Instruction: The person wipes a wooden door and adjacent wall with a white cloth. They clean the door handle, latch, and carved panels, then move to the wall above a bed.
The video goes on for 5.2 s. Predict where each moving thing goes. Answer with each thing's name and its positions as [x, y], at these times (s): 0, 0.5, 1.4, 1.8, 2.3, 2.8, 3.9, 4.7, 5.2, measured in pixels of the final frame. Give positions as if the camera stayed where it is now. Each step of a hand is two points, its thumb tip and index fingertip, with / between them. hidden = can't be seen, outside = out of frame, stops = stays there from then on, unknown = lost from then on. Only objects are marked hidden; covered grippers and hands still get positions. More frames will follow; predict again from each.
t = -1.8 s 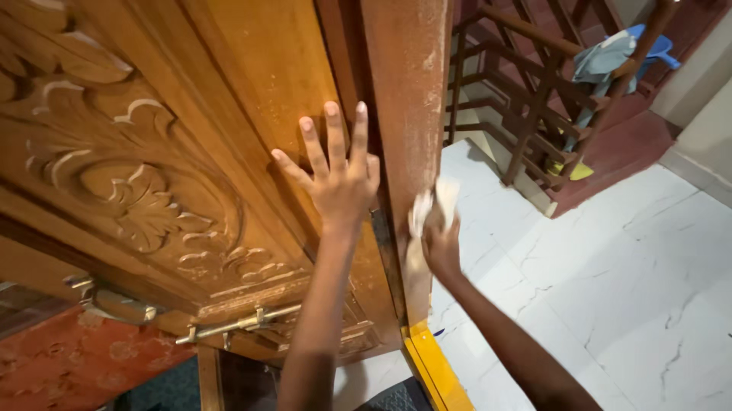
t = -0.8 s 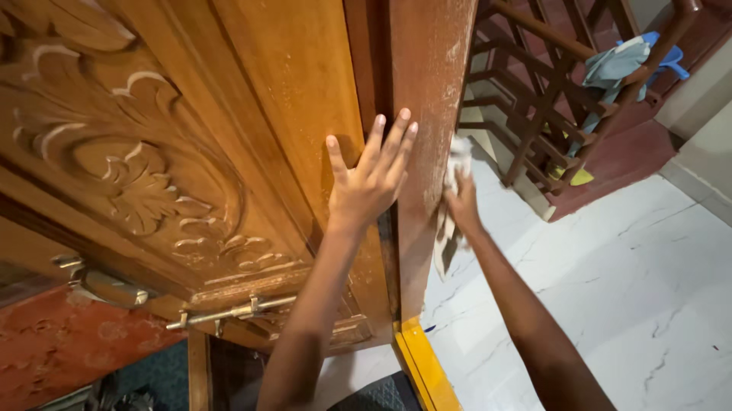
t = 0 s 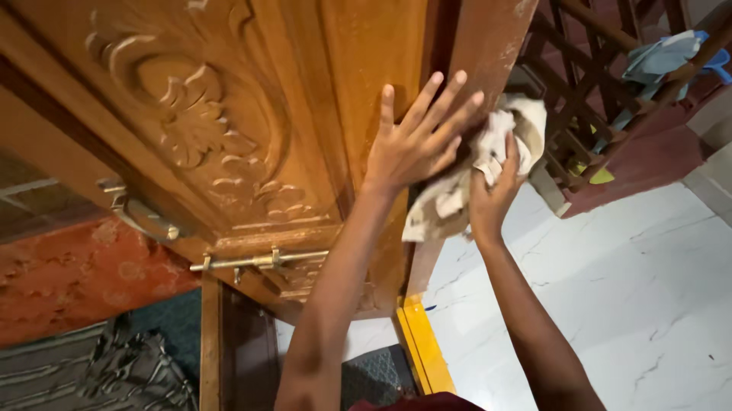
white cloth: [486, 160] [418, 250] [275, 166] [226, 238] [91, 211] [184, 281] [119, 235] [219, 276] [286, 286]
left hand: [458, 135]/[478, 97] [335, 257]/[325, 231] [153, 259]/[126, 228] [179, 236]/[132, 196] [176, 233]/[137, 207] [172, 222]/[148, 193] [25, 258]/[6, 230] [144, 275]/[141, 250] [203, 298]/[195, 262]
right hand: [476, 175]/[505, 142] [416, 265]/[414, 241] [260, 173]/[268, 147] [218, 255]/[214, 248] [112, 237]/[86, 217] [182, 258]/[180, 233] [107, 268]/[113, 270] [241, 290]/[227, 278] [304, 284]/[294, 265]

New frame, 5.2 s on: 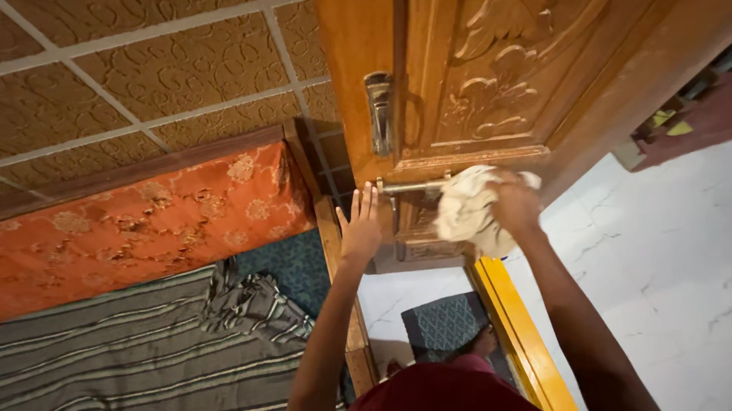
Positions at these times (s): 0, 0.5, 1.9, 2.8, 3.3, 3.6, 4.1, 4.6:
white cloth: [475, 208] [427, 198] [517, 195] [567, 177] [541, 183] [637, 215] outside outside
left hand: [376, 224]/[373, 187] [388, 223]/[379, 201] [420, 231]/[428, 190] [419, 222]/[428, 189] [431, 216]/[425, 188] [499, 210]/[488, 180] outside outside
right hand: [496, 205]/[485, 186] [390, 206]/[379, 194] [529, 203]/[528, 180] [571, 196]/[585, 161] [543, 206]/[537, 181] [681, 229]/[687, 190] outside outside

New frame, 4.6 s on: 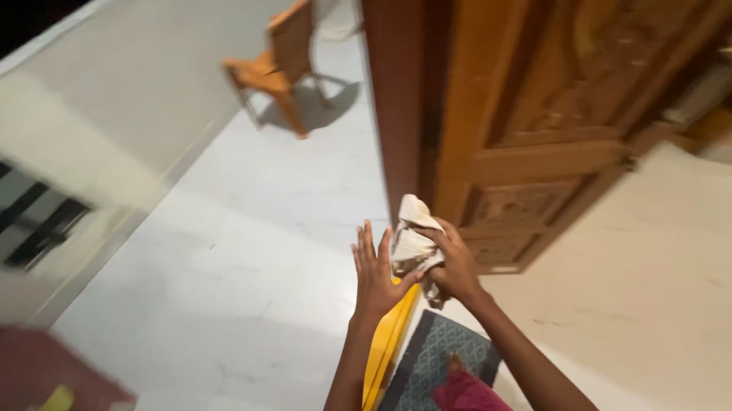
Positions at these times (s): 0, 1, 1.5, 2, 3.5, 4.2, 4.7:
white cloth: [414, 242] outside [503, 92] outside [658, 38] outside outside
left hand: [421, 275]/[385, 226] outside [523, 111]/[535, 80] outside [683, 46]/outside outside outside
right hand: [424, 266]/[421, 232] [660, 59]/[700, 36] [721, 74]/[729, 68] [722, 75]/[713, 75] [719, 74]/[715, 76] [695, 100]/[722, 59] [692, 92]/[721, 66]

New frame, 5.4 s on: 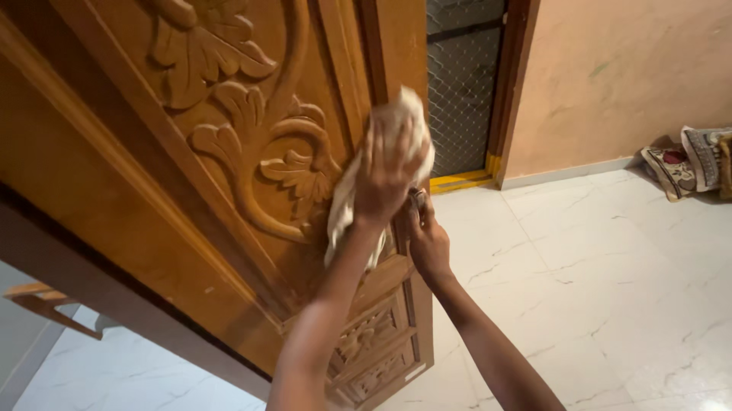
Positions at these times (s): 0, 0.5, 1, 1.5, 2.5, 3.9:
white cloth: [383, 166] [349, 218] [114, 326] [193, 345] [246, 375] [347, 311]
left hand: [399, 152]/[424, 132] [360, 219]/[371, 203] [152, 310]/[113, 313] [224, 351]/[218, 337] [263, 384]/[254, 364] [259, 315]/[230, 299]
right hand: [421, 227]/[412, 200] [419, 224]/[417, 208] [413, 224]/[423, 201] [223, 329]/[206, 305] [251, 350]/[238, 319] [339, 345]/[357, 315]

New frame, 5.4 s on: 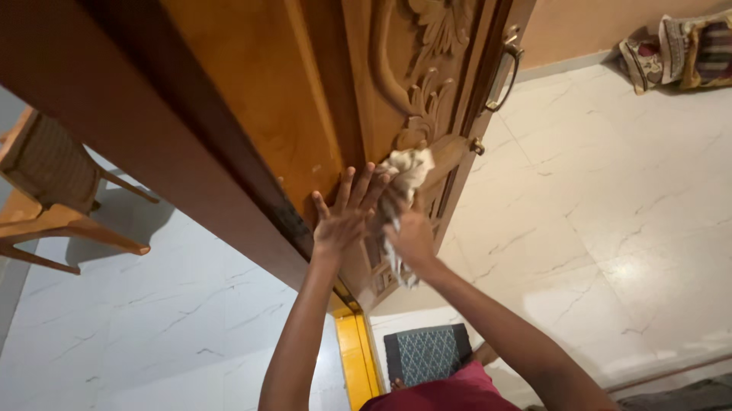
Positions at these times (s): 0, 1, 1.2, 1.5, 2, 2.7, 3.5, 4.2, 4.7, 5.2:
white cloth: [404, 188] [487, 100] [483, 149] [529, 106] [524, 53] [582, 42] [569, 91] [498, 163] [509, 164] [503, 137]
left hand: [373, 201]/[386, 175] [467, 140]/[473, 111] [466, 135]/[476, 106] [465, 128]/[474, 99] [463, 129]/[470, 100] [463, 137]/[469, 106] [459, 130]/[471, 101] [455, 142]/[468, 112] stops
right hand: [383, 219]/[413, 178] [467, 136]/[472, 105] [468, 180]/[474, 149] [538, 119]/[539, 85] [502, 94]/[498, 75] [560, 80]/[606, 45] [546, 117]/[546, 104] [495, 167]/[485, 154] [497, 171]/[492, 158] [496, 158]/[498, 136]

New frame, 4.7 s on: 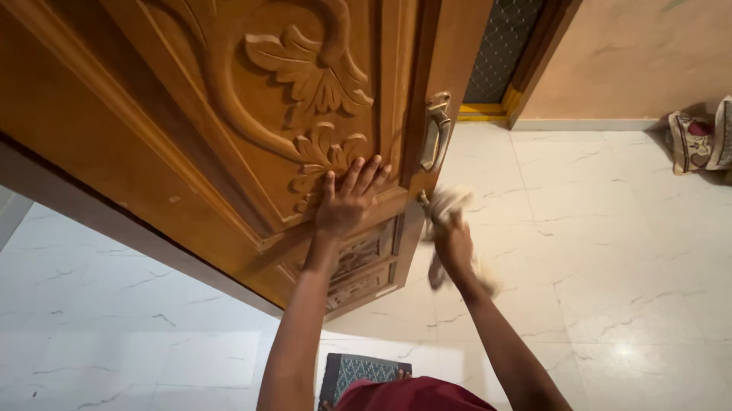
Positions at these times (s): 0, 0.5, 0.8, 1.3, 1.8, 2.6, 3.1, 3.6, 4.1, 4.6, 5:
white cloth: [451, 226] [441, 198] [417, 223] [415, 206] [293, 261] [295, 266] [339, 280] [312, 286] [306, 273] [338, 252] [383, 236]
left hand: [379, 193]/[389, 167] [376, 189]/[389, 165] [380, 192]/[389, 165] [308, 285]/[318, 259] [261, 325]/[249, 289] [293, 298]/[280, 288] [300, 297]/[288, 296] [297, 298]/[287, 296] [288, 282]/[283, 274] [299, 276]/[292, 273] [296, 274]/[293, 270]
right hand: [436, 229]/[435, 215] [431, 217]/[434, 196] [415, 242]/[396, 222] [409, 224]/[422, 192] [276, 272]/[318, 241] [285, 286]/[286, 268] [311, 299]/[312, 286] [292, 299]/[288, 291] [296, 287]/[292, 281] [332, 250]/[338, 246] [383, 233]/[380, 227]

